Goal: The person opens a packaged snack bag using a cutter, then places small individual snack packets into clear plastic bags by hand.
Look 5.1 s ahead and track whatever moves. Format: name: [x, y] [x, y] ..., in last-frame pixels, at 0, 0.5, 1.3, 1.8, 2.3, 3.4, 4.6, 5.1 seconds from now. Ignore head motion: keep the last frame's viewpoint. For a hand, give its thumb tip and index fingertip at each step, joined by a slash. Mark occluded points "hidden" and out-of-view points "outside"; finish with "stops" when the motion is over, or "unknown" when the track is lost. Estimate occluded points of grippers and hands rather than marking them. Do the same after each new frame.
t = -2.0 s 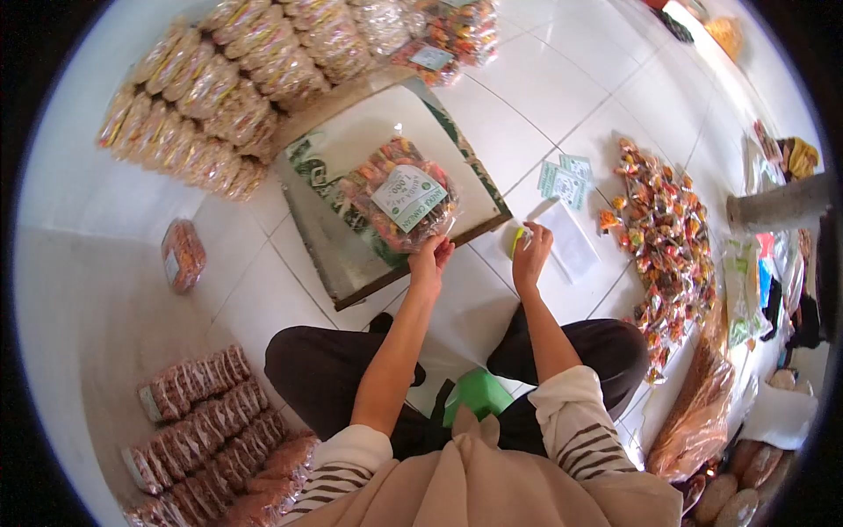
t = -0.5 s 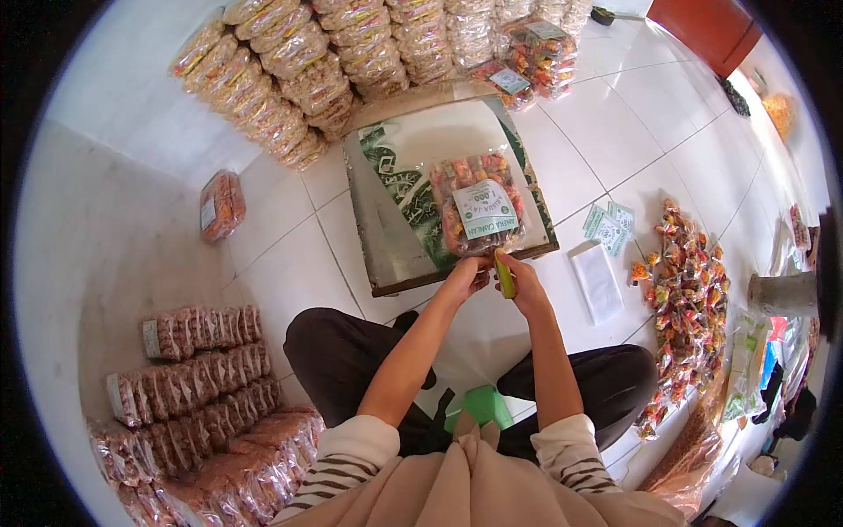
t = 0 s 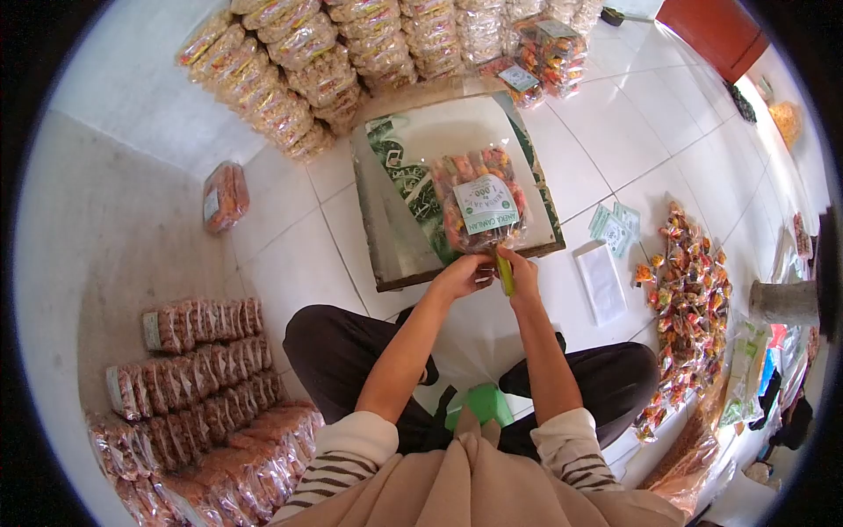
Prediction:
yellow-green stapler: [503, 271] [499, 275] [527, 313] [528, 300] [528, 286] stops
left hand: [497, 259]/[498, 261] [494, 244]/[493, 248] [528, 308]/[527, 299] [502, 291]/[502, 287] [475, 266]/[469, 255] [469, 244]/[469, 250] stops
right hand: [501, 251]/[498, 255] [499, 252]/[494, 250] [532, 297]/[530, 299] [527, 259]/[532, 250] [494, 258]/[501, 249] [489, 249]/[488, 248] [491, 245]/[487, 245] [483, 248]/[478, 249]

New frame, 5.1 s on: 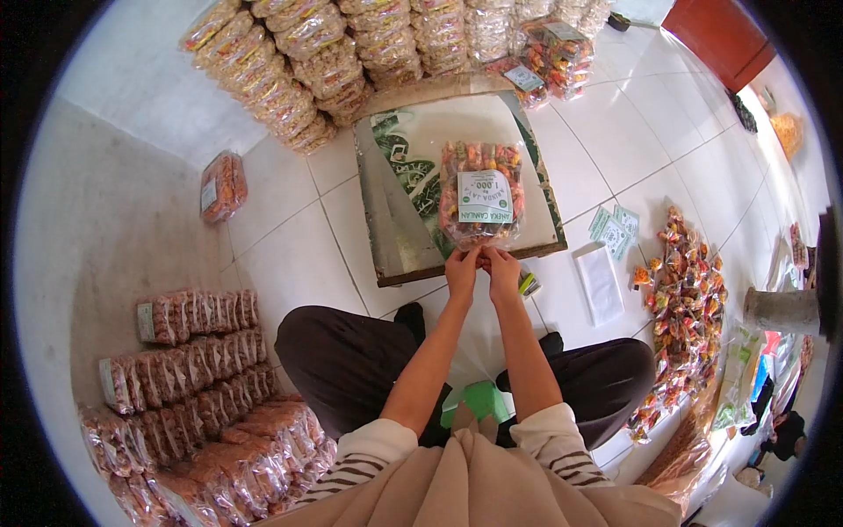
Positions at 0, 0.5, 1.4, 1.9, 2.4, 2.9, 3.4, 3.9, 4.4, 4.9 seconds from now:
yellow-green stapler: [528, 283] [528, 283] [528, 283] [528, 283] [530, 286] [536, 266] [507, 279] [505, 268] [497, 268] [498, 268]
left hand: [476, 244]/[476, 242] [479, 240]/[479, 243] [486, 246]/[488, 245] [487, 242]/[486, 243] [487, 242]/[485, 242] [493, 241]/[493, 240] [489, 247]/[494, 248] [490, 247]/[490, 240] [486, 246]/[486, 241] [486, 250]/[489, 251]
right hand: [487, 244]/[481, 246] [498, 244]/[494, 244] [500, 242]/[500, 245] [556, 273]/[548, 270] [521, 285]/[541, 285] [547, 249]/[548, 241] [514, 258]/[502, 261] [511, 247]/[500, 251] [500, 246]/[494, 250] [503, 247]/[497, 249]

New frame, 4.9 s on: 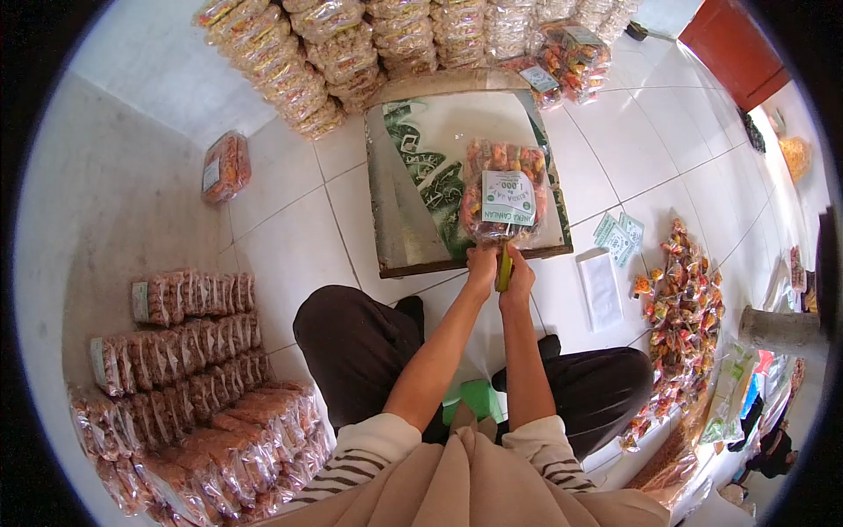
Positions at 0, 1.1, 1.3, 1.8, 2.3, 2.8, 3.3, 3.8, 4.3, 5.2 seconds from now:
labelled clear bag of colorful snacks: [504, 192] [502, 188] [503, 192] [503, 192] [503, 192] [507, 200] [552, 190] [570, 107] [606, 146] [564, 82]
yellow-green stapler: [504, 266] [508, 261] [513, 278] [530, 293] stops
left hand: [492, 247]/[495, 249] [497, 230]/[501, 238] [501, 256]/[501, 253] [530, 296]/[526, 287] [462, 222]/[456, 221] [493, 217]/[476, 212] [534, 235]/[502, 196] [563, 177]/[521, 112] [591, 201]/[602, 150] [548, 60]/[548, 74]
right hand: [511, 246]/[504, 248] [517, 240]/[506, 243] [521, 255]/[507, 260] [534, 296]/[536, 291] [563, 237]/[568, 229] [526, 217]/[528, 214] [585, 221]/[592, 207] [637, 180]/[653, 159] [614, 169]/[634, 155] [611, 91]/[597, 95]

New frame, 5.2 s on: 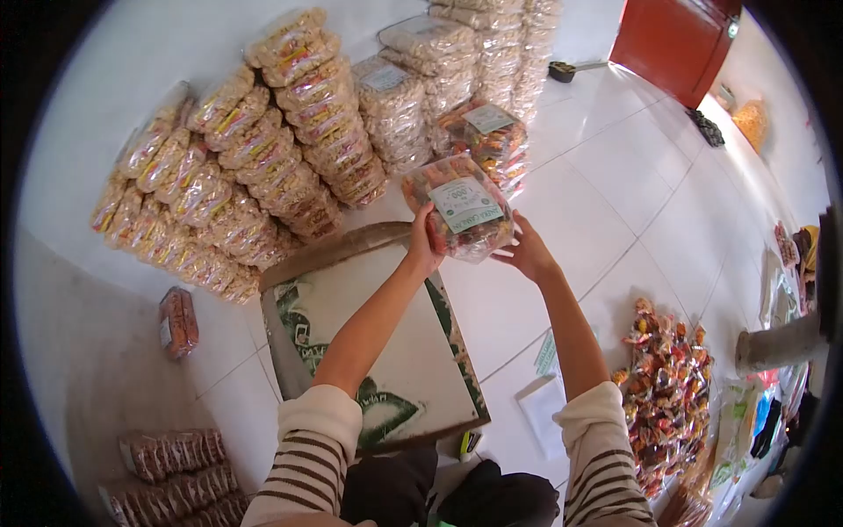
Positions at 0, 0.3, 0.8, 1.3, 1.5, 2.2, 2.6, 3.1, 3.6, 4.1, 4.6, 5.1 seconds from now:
labelled clear bag of colorful snacks: [460, 208] [452, 191] [446, 184] stops
clear plastic bag: hidden hidden hidden hidden hidden [551, 413] [551, 413] [552, 417] [637, 426] [602, 471] [622, 451] [597, 500]
left hand: [426, 196]/[430, 216] [434, 179]/[430, 187] [464, 199]/[442, 176] [486, 235]/[479, 210] [531, 307]/[531, 290] [550, 429]/[554, 416] [547, 429]/[560, 409] [561, 427]/[566, 423] [663, 425]/[664, 417] [632, 464]/[632, 455] [641, 436]/[640, 434] [620, 476]/[624, 468]
right hand: [515, 212]/[504, 212] [489, 183]/[491, 186] [480, 205]/[480, 187] [520, 244]/[514, 233] [572, 312]/[566, 301] [590, 437]/[591, 430] [545, 433]/[569, 425] [575, 428]/[576, 427] [684, 429]/[686, 429] [634, 472]/[654, 460] [633, 445]/[693, 436] [635, 474]/[641, 470]

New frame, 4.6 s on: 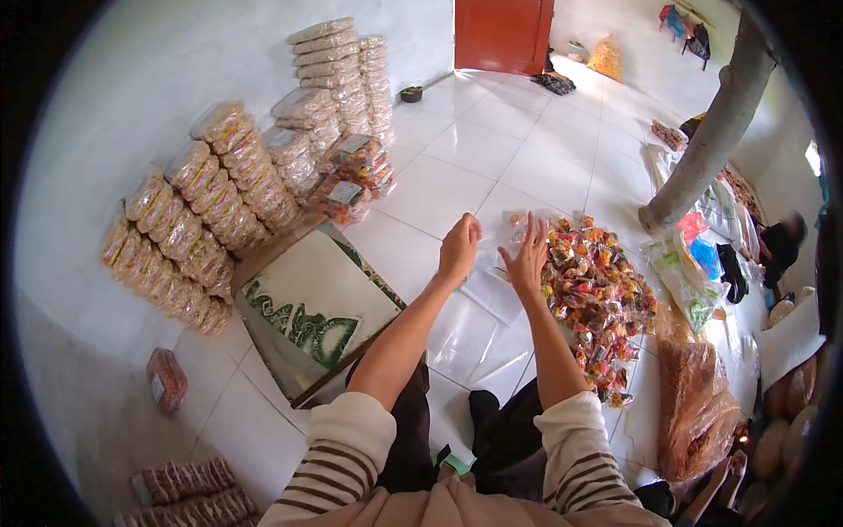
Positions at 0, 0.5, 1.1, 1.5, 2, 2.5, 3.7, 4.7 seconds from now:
clear plastic bag: [490, 257] [472, 270] [332, 305] [303, 285] [250, 261] [313, 304] stops
left hand: [476, 226]/[477, 228] [459, 234]/[456, 228] [317, 274]/[296, 276] [266, 285]/[265, 281] [214, 309]/[214, 291] [311, 350]/[308, 333] [554, 340]/[554, 330] [555, 319]/[548, 321]
right hand: [498, 252]/[528, 215] [476, 235]/[479, 232] [323, 280]/[335, 272] [310, 253]/[305, 249] [300, 268]/[280, 267] [353, 317]/[342, 312] [578, 394]/[584, 387] [577, 334]/[591, 323]

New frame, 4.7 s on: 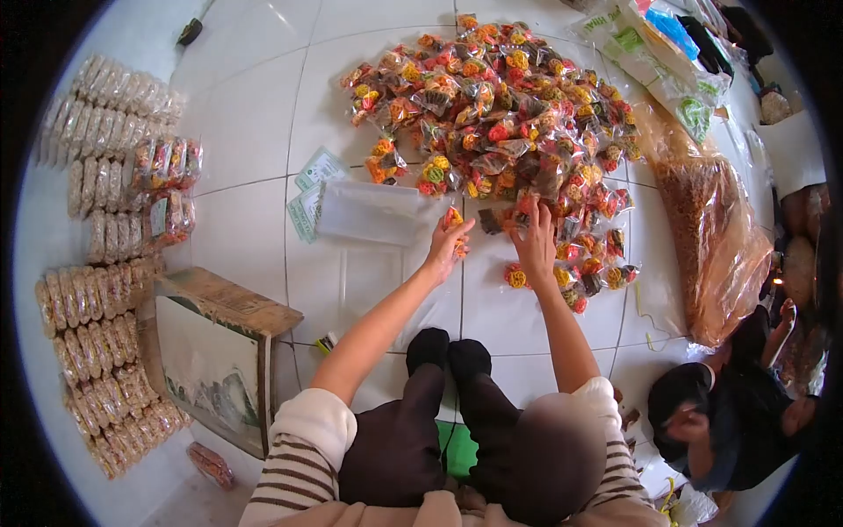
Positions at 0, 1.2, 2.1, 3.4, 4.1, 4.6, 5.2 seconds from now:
handful of small snack packets: [453, 220] [426, 243] [167, 498] [237, 442] [219, 436] [209, 417] [204, 425]
left hand: [468, 217]/[461, 217] [433, 230]/[437, 223] [146, 494]/[128, 450] [233, 423]/[223, 415] [219, 425]/[208, 415] [214, 434]/[201, 423] [191, 424]/[203, 408]
right hand: [518, 222]/[535, 198] [488, 239]/[497, 220] [195, 511]/[150, 511] [249, 450]/[223, 434] [233, 445]/[208, 432] [216, 422]/[195, 405] [218, 433]/[192, 422]

